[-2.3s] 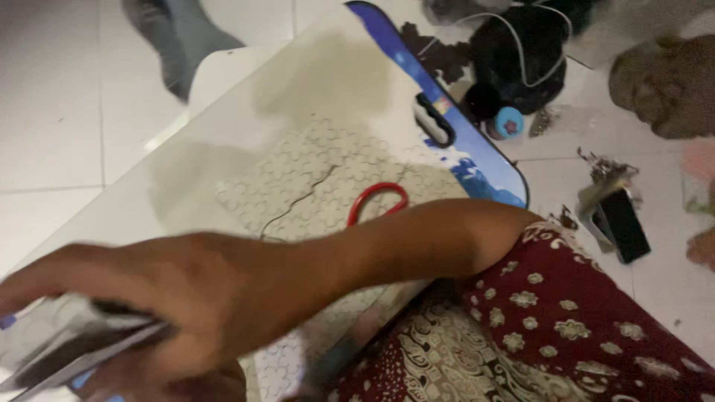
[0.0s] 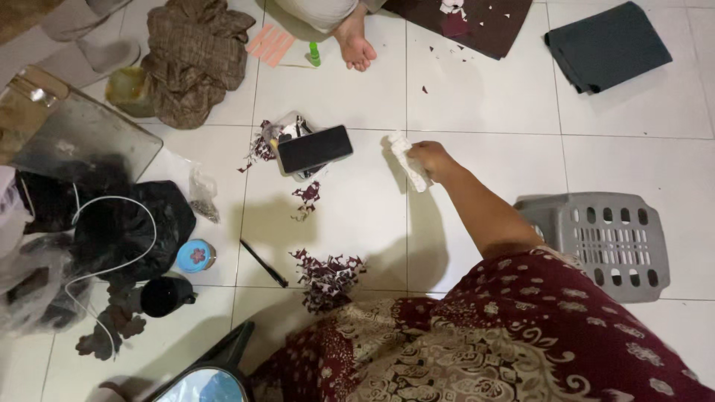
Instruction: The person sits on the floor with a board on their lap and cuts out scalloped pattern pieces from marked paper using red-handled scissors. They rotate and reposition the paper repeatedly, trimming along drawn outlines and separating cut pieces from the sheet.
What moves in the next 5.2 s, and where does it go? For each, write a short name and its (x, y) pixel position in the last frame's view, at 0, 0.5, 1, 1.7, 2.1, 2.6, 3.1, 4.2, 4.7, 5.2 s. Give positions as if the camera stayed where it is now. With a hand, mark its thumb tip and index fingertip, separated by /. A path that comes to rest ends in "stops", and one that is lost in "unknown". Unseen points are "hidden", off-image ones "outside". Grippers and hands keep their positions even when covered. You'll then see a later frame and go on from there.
bundle of white paper strips with dark fabric: (409, 161) (383, 140) (388, 157) hidden hidden hidden hidden hidden hidden hidden
right hand: (400, 148)/(399, 145) (385, 126)/(386, 124) (401, 264)/(407, 257) outside outside outside outside outside outside outside

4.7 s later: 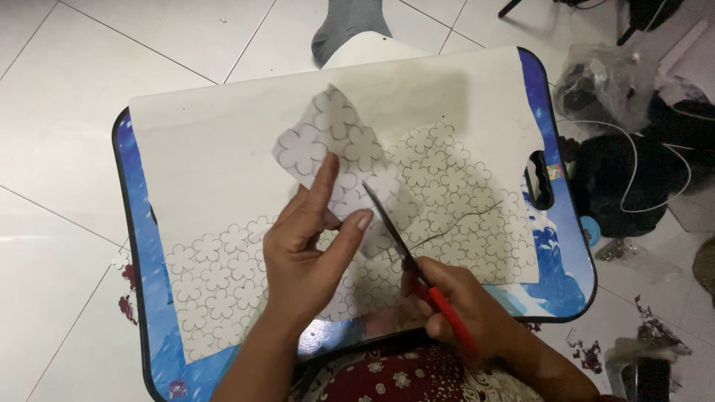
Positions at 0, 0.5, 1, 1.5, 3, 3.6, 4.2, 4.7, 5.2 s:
red-handled scissors: (416, 274) (424, 265) (425, 275) (421, 268) (420, 269) (426, 257) (422, 252) (414, 264) (451, 252)
small flower-patterned paper piece: (344, 170) (367, 186) (370, 185) (371, 181) (387, 200) (397, 215) (397, 212) (392, 210) (315, 177)
left hand: (368, 221)/(334, 161) (395, 240)/(352, 183) (390, 241)/(340, 173) (382, 247)/(347, 173) (391, 250)/(361, 192) (401, 257)/(385, 199) (402, 254)/(389, 199) (389, 247)/(388, 196) (321, 186)/(319, 175)
right hand: (433, 319)/(412, 297) (455, 316)/(403, 279) (456, 319)/(415, 297) (457, 320)/(435, 308) (452, 312)/(420, 300) (460, 301)/(413, 281) (456, 292)/(403, 271) (445, 314)/(413, 292) (476, 289)/(445, 288)

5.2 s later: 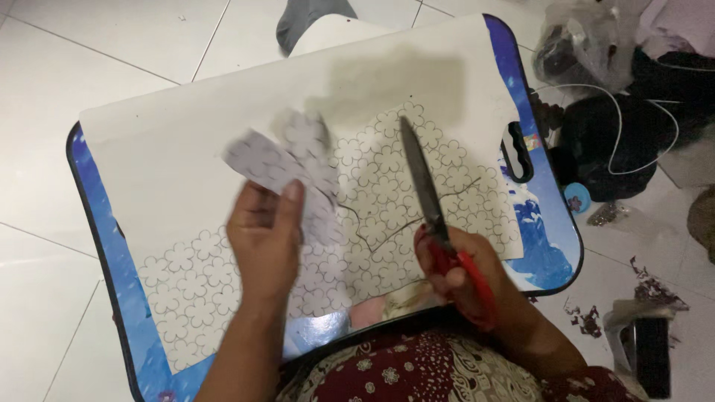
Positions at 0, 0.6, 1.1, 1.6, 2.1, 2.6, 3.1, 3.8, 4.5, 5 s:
red-handled scissors: (439, 234) (429, 220) (436, 208) (441, 240) (422, 241) (405, 265) (393, 256) (395, 250) (405, 247) (402, 247)
small flower-patterned paper piece: (290, 173) (261, 161) (257, 175) stops
large flower-patterned paper piece: (397, 179) (397, 179) (385, 172) (315, 140) (268, 140) (275, 112) (289, 119) (318, 136) (316, 131) (325, 137)
left hand: (296, 182)/(294, 170) (354, 195)/(307, 149) (365, 199)/(286, 151) (320, 187)/(290, 149) (302, 181)/(268, 135) (290, 186)/(257, 144) (302, 203)/(259, 159) (327, 215)/(286, 166) (309, 210)/(265, 165) (321, 221)/(287, 171)
right hand: (456, 272)/(432, 271) (424, 254)/(430, 260) (439, 226)/(428, 243) (469, 282)/(420, 259) (451, 259)/(409, 274) (440, 309)/(391, 284) (426, 308)/(377, 261) (424, 305)/(370, 256) (437, 310)/(377, 249) (431, 305)/(380, 252)

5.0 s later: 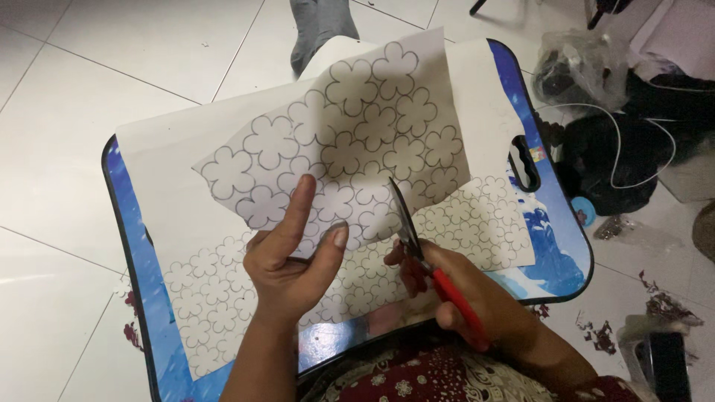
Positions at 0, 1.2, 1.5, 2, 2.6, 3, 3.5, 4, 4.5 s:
red-handled scissors: (417, 255) (435, 240) (418, 258) (411, 264) (405, 258) (402, 253) (401, 252) (405, 256) (411, 257)
large flower-patterned paper piece: (346, 147) (359, 151) (360, 147) (343, 142) (349, 140) (338, 137) (331, 136) (348, 134) (376, 147)
left hand: (337, 230)/(306, 181) (329, 229)/(311, 169) (349, 219)/(289, 160) (362, 225)/(290, 162) (367, 225)/(287, 167) (363, 221)/(279, 168) (361, 222)/(271, 169) (363, 223)/(277, 159) (381, 238)/(309, 163)
right hand: (450, 306)/(393, 262) (454, 285)/(412, 245) (454, 316)/(398, 268) (437, 321)/(391, 265) (437, 313)/(385, 269) (437, 310)/(393, 283) (439, 310)/(392, 286) (447, 310)/(402, 295) (454, 306)/(388, 269)

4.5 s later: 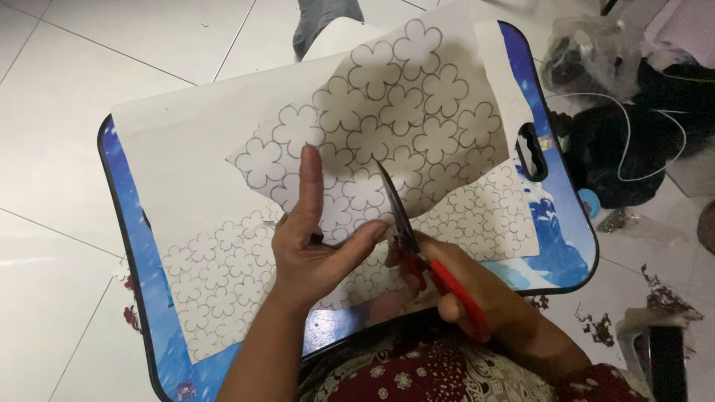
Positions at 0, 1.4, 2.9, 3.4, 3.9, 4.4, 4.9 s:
large flower-patterned paper piece: (380, 132) (373, 126) (385, 171) (374, 179) (365, 178) (360, 189) (354, 185)
left hand: (383, 226)/(311, 147) (364, 217)/(310, 166) (356, 233)/(331, 160) (348, 238)/(326, 153) (347, 214)/(315, 156) (368, 225)/(337, 181) (366, 222)/(326, 178)
right hand: (457, 295)/(389, 257) (443, 294)/(388, 269) (470, 306)/(427, 285) (469, 306)/(436, 283) (450, 302)/(420, 282) (449, 290)/(374, 247) (439, 293)/(373, 270)

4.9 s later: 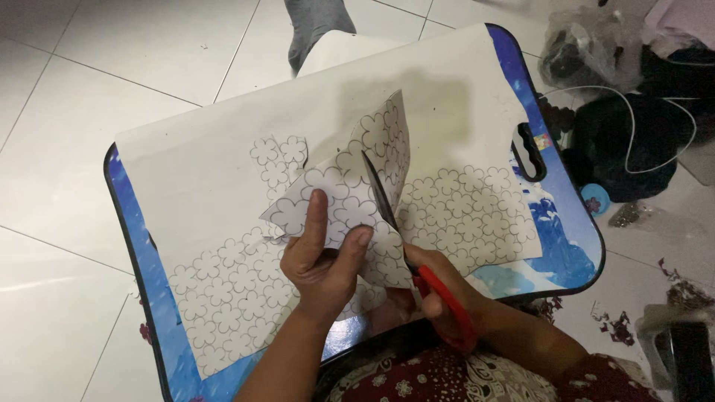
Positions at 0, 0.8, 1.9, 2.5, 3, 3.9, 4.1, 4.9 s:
red-handled scissors: (402, 246) (407, 253) (414, 252) (414, 250) (407, 241) (399, 228) stops
large flower-patterned paper piece: (352, 195) (352, 197) (369, 215) (368, 214) (372, 215) (371, 223) (369, 224) (360, 224)
left hand: (367, 232)/(323, 190) (356, 232)/(319, 179) (376, 235)/(358, 197) (378, 235)/(358, 196) (377, 238)/(352, 199) (375, 242)/(353, 204) (372, 242)/(350, 204) (337, 224)/(327, 185)
right hand: (440, 301)/(377, 278) (444, 299)/(401, 284) (445, 293)/(390, 243) (451, 298)/(382, 247) (435, 298)/(376, 256) (427, 283)/(365, 239) (424, 284)/(363, 242) (435, 276)/(384, 264)

